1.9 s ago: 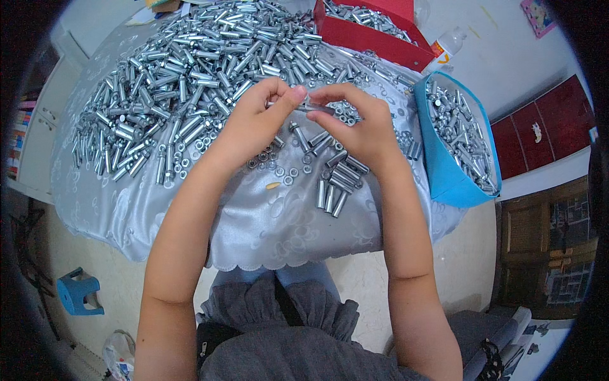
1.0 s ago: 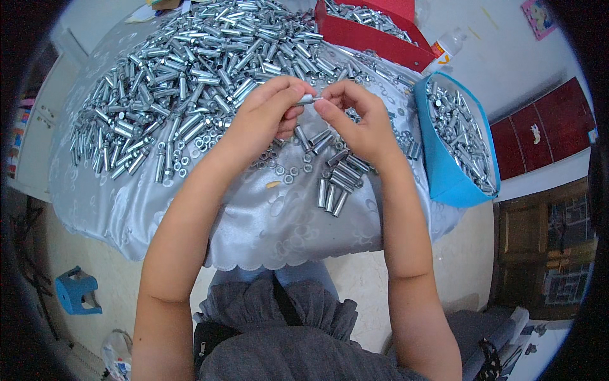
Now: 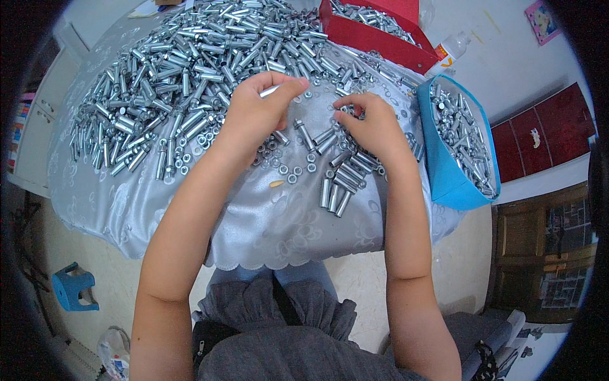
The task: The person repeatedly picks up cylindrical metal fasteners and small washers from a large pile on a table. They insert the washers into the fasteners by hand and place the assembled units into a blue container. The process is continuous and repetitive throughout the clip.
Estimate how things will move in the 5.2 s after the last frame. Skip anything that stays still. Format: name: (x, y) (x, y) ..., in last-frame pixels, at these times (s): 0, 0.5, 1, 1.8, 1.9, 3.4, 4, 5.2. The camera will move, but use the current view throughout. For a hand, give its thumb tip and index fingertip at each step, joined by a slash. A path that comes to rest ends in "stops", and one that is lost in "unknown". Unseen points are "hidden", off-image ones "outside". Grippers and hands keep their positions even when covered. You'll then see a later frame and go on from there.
silver sleeve anchor bolt: (271, 91) (268, 92) (268, 94) (285, 102) (285, 102) hidden (292, 103) hidden
left hand: (303, 84)/(301, 92) (299, 83)/(294, 94) (299, 86)/(294, 95) (316, 100)/(308, 109) (316, 100)/(308, 109) (309, 81)/(306, 102) (306, 87)/(306, 106) (310, 90)/(308, 108)
right hand: (340, 118)/(340, 107) (346, 122)/(340, 112) (341, 128)/(341, 118) (325, 105)/(323, 97) (325, 105)/(323, 98) (344, 92)/(346, 88) (335, 118)/(339, 111) (317, 107)/(315, 99)

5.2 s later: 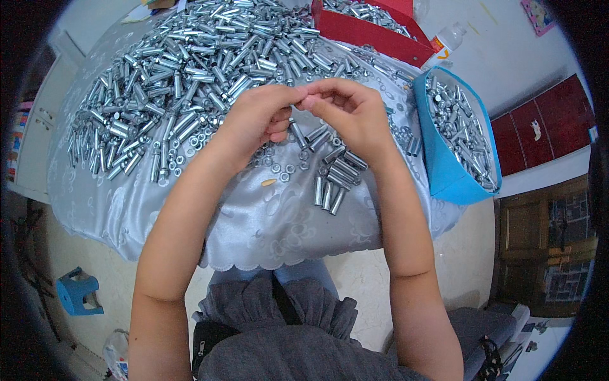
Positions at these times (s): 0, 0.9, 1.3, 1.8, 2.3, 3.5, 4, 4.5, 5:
silver sleeve anchor bolt: hidden (293, 105) (296, 107) (298, 105) (289, 104) (287, 105) (293, 112) (296, 100) (308, 147)
small steel hex nut: hidden hidden hidden (308, 96) (301, 104) (296, 105) (302, 113) hidden hidden
left hand: (299, 87)/(298, 105) (302, 91)/(300, 113) (304, 94)/(302, 116) (303, 92)/(302, 112) (293, 79)/(294, 96) (289, 82)/(293, 98) (291, 88)/(297, 104) (298, 83)/(297, 92) (330, 154)/(317, 147)
right hand: (306, 103)/(304, 96) (343, 120)/(352, 113) (339, 123)/(343, 112) (314, 106)/(318, 85) (305, 109)/(309, 91) (307, 123)/(309, 101) (304, 117)/(310, 107) (300, 106)/(302, 105) (365, 63)/(343, 84)

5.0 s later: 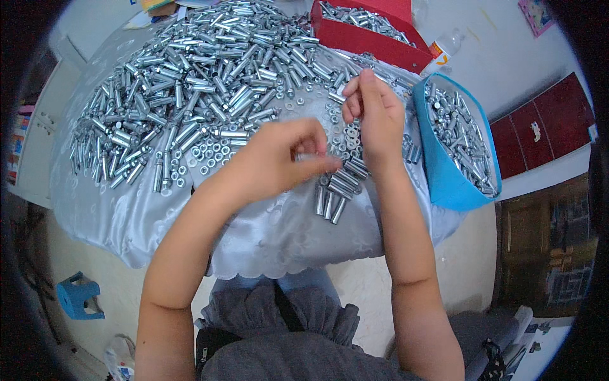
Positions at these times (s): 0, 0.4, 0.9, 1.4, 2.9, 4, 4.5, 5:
silver sleeve anchor bolt: (309, 157) (222, 49) hidden hidden hidden hidden hidden hidden
left hand: (331, 164)/(318, 157) (252, 61)/(221, 46) (227, 67)/(192, 49) (211, 95)/(209, 80) (222, 80)/(221, 67) (217, 86)/(216, 74) (216, 86)/(216, 74) (216, 80)/(218, 65)
right hand: (365, 73)/(342, 95) (380, 69)/(359, 90) (362, 108)/(366, 103) (350, 111)/(354, 106) (341, 119)/(346, 114) stops

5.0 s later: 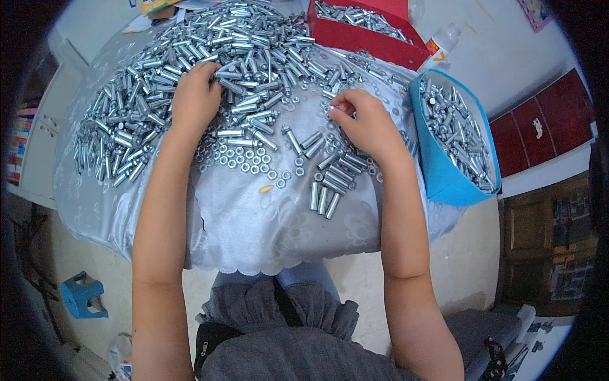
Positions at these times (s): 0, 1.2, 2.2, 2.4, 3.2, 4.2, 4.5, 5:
silver sleeve anchor bolt: hidden (306, 95) (274, 96) (276, 97) (280, 100) (307, 96) (306, 94) (294, 90)
left hand: (214, 81)/(216, 67) (299, 110)/(299, 94) (294, 88)/(286, 111) (295, 90)/(286, 111) (300, 95)/(289, 118) (301, 96)/(294, 121) (299, 92)/(296, 116) (303, 86)/(301, 114)
right hand: (334, 114)/(339, 107) (325, 86)/(326, 84) (337, 109)/(338, 100) (333, 120)/(328, 109) (327, 118)/(330, 114) (322, 85)/(319, 93) (322, 88)/(318, 89) (303, 110)/(308, 97)

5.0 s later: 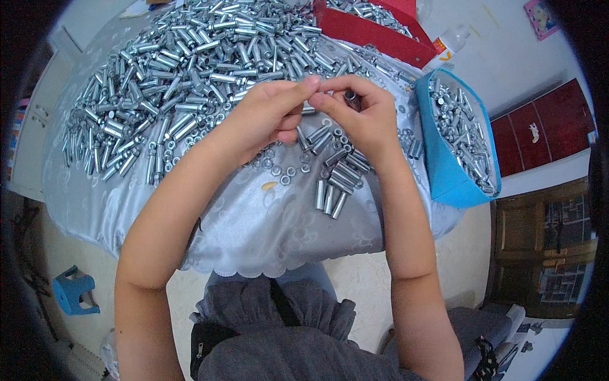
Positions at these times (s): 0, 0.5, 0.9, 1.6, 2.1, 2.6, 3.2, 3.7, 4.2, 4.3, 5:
silver sleeve anchor bolt: (303, 81) (289, 77) (290, 84) (304, 92) (301, 94) (297, 95) (290, 90) (284, 85) (289, 89) stops
dark metal socket tube: (352, 98) (345, 97) (341, 96) (348, 89) (343, 92) (344, 96) (381, 86) (367, 92) (361, 96) (360, 97) (348, 103)
left hand: (315, 76)/(310, 106) (292, 64)/(302, 79) (296, 72)/(300, 86) (305, 82)/(301, 98) (307, 83)/(298, 98) (301, 80)/(290, 96) (307, 78)/(308, 97) (293, 72)/(302, 88) (298, 73)/(304, 92) (300, 75)/(305, 93) (297, 74)/(299, 89)
right hand: (312, 103)/(317, 88) (330, 96)/(328, 82) (330, 97)/(328, 93) (323, 87)/(319, 90) (314, 93)/(314, 92) (311, 95)/(312, 90) (348, 78)/(350, 71) (348, 91)/(349, 86) (332, 105)/(340, 98) (332, 104)/(342, 97) (312, 101)/(315, 88)

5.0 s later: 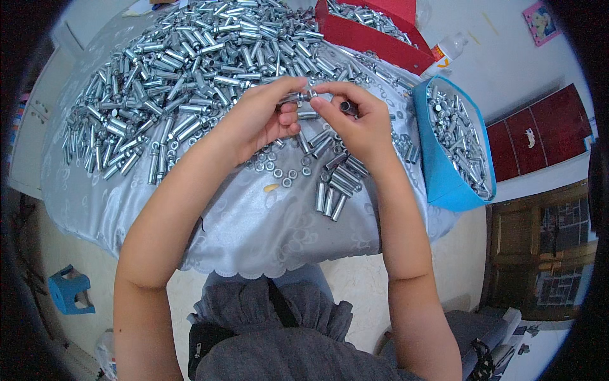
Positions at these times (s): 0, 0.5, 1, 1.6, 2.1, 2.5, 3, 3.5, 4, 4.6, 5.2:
silver sleeve anchor bolt: (293, 97) (294, 97) (297, 101) (295, 100) (299, 102) (296, 101) (299, 104) (305, 106) (320, 100) (329, 177) hidden
dark metal socket tube: (349, 109) (341, 117) (333, 119) (340, 122) (348, 116) (345, 118) (347, 123) (342, 122) (329, 111) hidden hidden
small steel hex nut: (312, 94) (305, 97) (305, 103) (303, 101) (311, 103) (307, 103) (310, 105) (315, 107) hidden hidden hidden
left hand: (300, 79)/(302, 94) (294, 77)/(307, 88) (297, 84)/(308, 95) (295, 83)/(303, 93) (295, 82)/(305, 95) (295, 81)/(305, 96) (298, 85)/(307, 98) (303, 85)/(311, 102) (317, 95)/(320, 87) (345, 192)/(339, 178) (196, 39)/(190, 32)
right hand: (315, 106)/(317, 93) (312, 113)/(316, 95) (312, 113)/(318, 107) (315, 117)/(313, 97) (318, 116)/(323, 97) (317, 116)/(320, 97) (317, 119)/(320, 100) (314, 115)/(323, 111) (330, 90)/(327, 124) (370, 73)/(360, 87) (372, 74)/(364, 87)

